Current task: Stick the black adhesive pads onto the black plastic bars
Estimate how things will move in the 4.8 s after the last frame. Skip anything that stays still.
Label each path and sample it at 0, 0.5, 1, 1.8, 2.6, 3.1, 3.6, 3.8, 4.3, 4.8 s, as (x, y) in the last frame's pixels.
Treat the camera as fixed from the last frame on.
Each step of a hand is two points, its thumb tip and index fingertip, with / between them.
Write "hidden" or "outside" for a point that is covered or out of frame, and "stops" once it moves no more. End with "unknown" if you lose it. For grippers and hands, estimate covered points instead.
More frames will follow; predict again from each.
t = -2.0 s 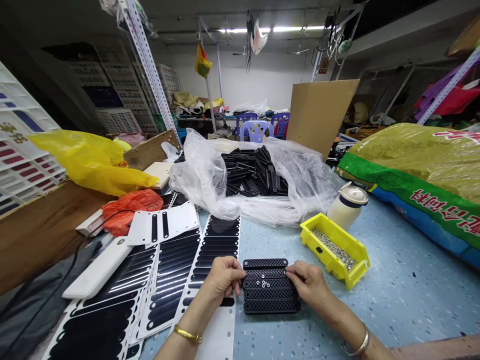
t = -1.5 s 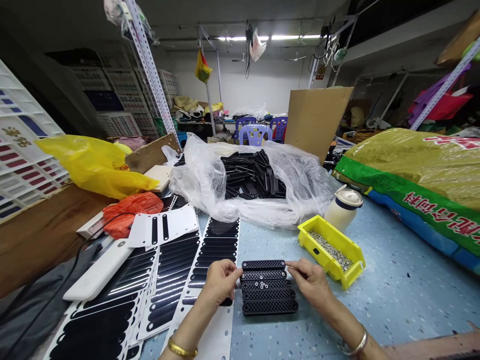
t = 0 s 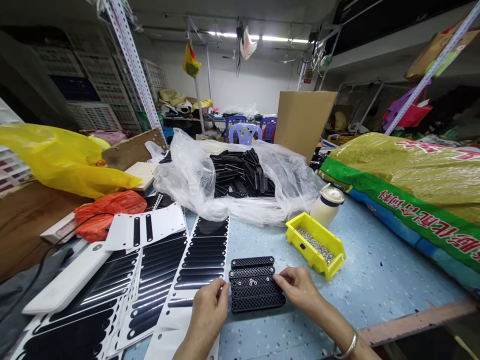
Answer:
left hand: (227, 283)/(228, 295) (229, 285)/(233, 292) (229, 282)/(232, 295) (237, 279)/(231, 288) (243, 279)/(231, 287) (241, 283)/(246, 288) (245, 283)/(250, 293) (243, 287)/(247, 299) (231, 293)/(233, 301) (232, 293)/(232, 309)
right hand: (275, 273)/(278, 286) (270, 275)/(277, 284) (273, 279)/(278, 282) (274, 279)/(278, 284) (272, 279)/(278, 285) (266, 284)/(260, 284) (260, 281)/(256, 288) (269, 285)/(264, 292) (279, 283)/(278, 280) (267, 288)/(281, 298)

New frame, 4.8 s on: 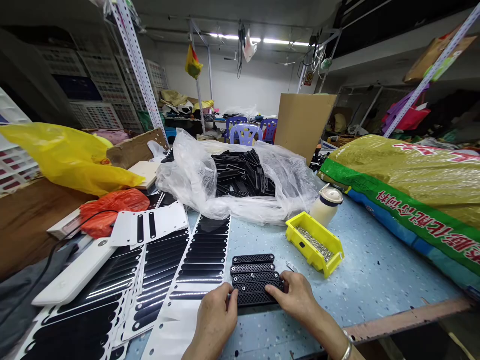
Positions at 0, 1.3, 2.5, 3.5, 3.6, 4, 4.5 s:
right hand: (267, 284)/(281, 293) (275, 285)/(282, 282) (278, 279)/(279, 283) (275, 285)/(282, 285) stops

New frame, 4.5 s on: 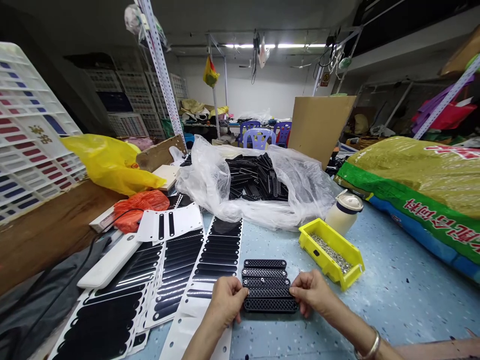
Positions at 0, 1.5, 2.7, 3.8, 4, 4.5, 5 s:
left hand: (250, 286)/(242, 296) (249, 301)/(255, 307) (249, 300)/(245, 304) (255, 301)/(248, 306) (254, 296)/(246, 306) (254, 297)/(245, 303) (236, 269)/(237, 267)
right hand: (286, 287)/(292, 292) (287, 308)/(288, 312) (292, 297)/(301, 305) (286, 302)/(295, 305) (286, 302)/(295, 305) (287, 302)/(295, 305) (293, 274)/(297, 288)

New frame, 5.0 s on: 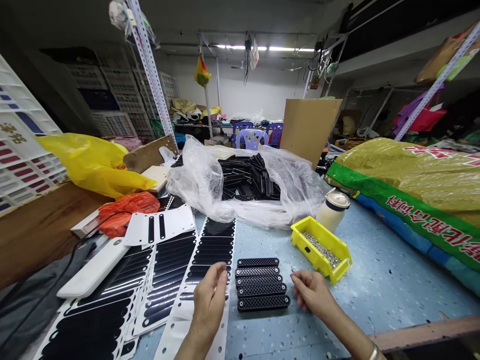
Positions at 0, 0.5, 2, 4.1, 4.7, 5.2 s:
black adhesive pad: (191, 300) (191, 300) (191, 300) hidden (186, 336) (236, 334)
long white backing sheet with black pads: (202, 280) (202, 280) (202, 280) (193, 337) (199, 314) (188, 313)
left hand: (229, 270)/(230, 268) (239, 259)/(242, 254) (227, 300)/(229, 276) outside (174, 350)/outside (150, 338)/(152, 338)
right hand: (286, 272)/(289, 286) (275, 259)/(275, 272) (295, 297)/(290, 290) unknown

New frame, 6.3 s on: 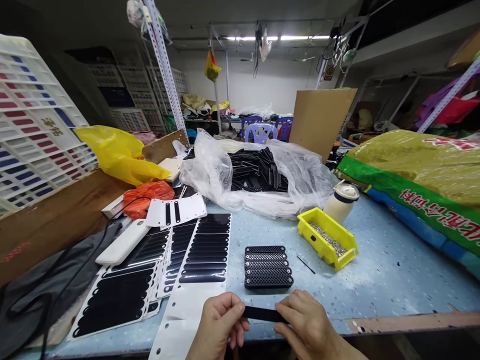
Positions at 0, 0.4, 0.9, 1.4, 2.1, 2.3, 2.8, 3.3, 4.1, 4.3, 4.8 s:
black perforated plastic bar: (269, 282) (269, 282) (269, 282) (268, 284) (264, 293) stops
black adhesive pad: (264, 314) (267, 312) (293, 293) (282, 277) (265, 290) stops
left hand: (250, 298)/(244, 318) (254, 290)/(250, 316) (245, 290)/(242, 279) (246, 291)/(250, 288) (249, 299)/(252, 285) (250, 298)/(252, 286) (250, 297)/(252, 286) (251, 296)/(252, 286) (251, 297)/(252, 286) (251, 295)/(251, 286) (250, 282)/(252, 286)
right hand: (279, 317)/(272, 314) (289, 318)/(280, 317) (312, 302)/(301, 294) (293, 282)/(287, 278) (283, 291)/(275, 289) (282, 293)/(275, 293) (281, 294)/(275, 296) (281, 297)/(275, 296) (281, 295)/(275, 296) (281, 295)/(276, 297) (280, 296)/(279, 305)

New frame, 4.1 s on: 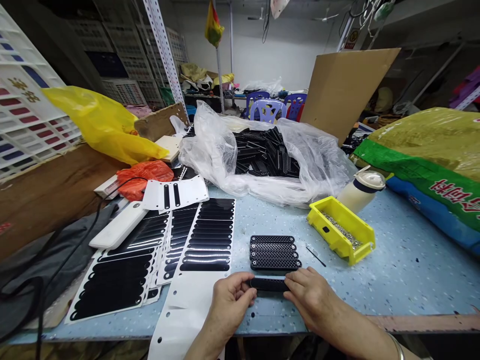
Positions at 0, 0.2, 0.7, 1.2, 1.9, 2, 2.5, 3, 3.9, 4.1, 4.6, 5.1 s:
left hand: (257, 290)/(257, 277) (257, 288)/(257, 277) (257, 275)/(257, 278) (256, 276)/(257, 278) (257, 275)/(257, 277) (257, 275)/(257, 277) (257, 275)/(257, 277) (257, 276)/(257, 277) (250, 279)/(264, 275) (255, 291)/(272, 281) (262, 293)/(276, 283) (261, 291)/(275, 281)
right hand: (289, 288)/(282, 288) (289, 289)/(283, 289) (288, 289)/(287, 298) (288, 289)/(288, 297) (287, 289)/(285, 294) (286, 289)/(284, 292) (286, 290)/(284, 289) stops

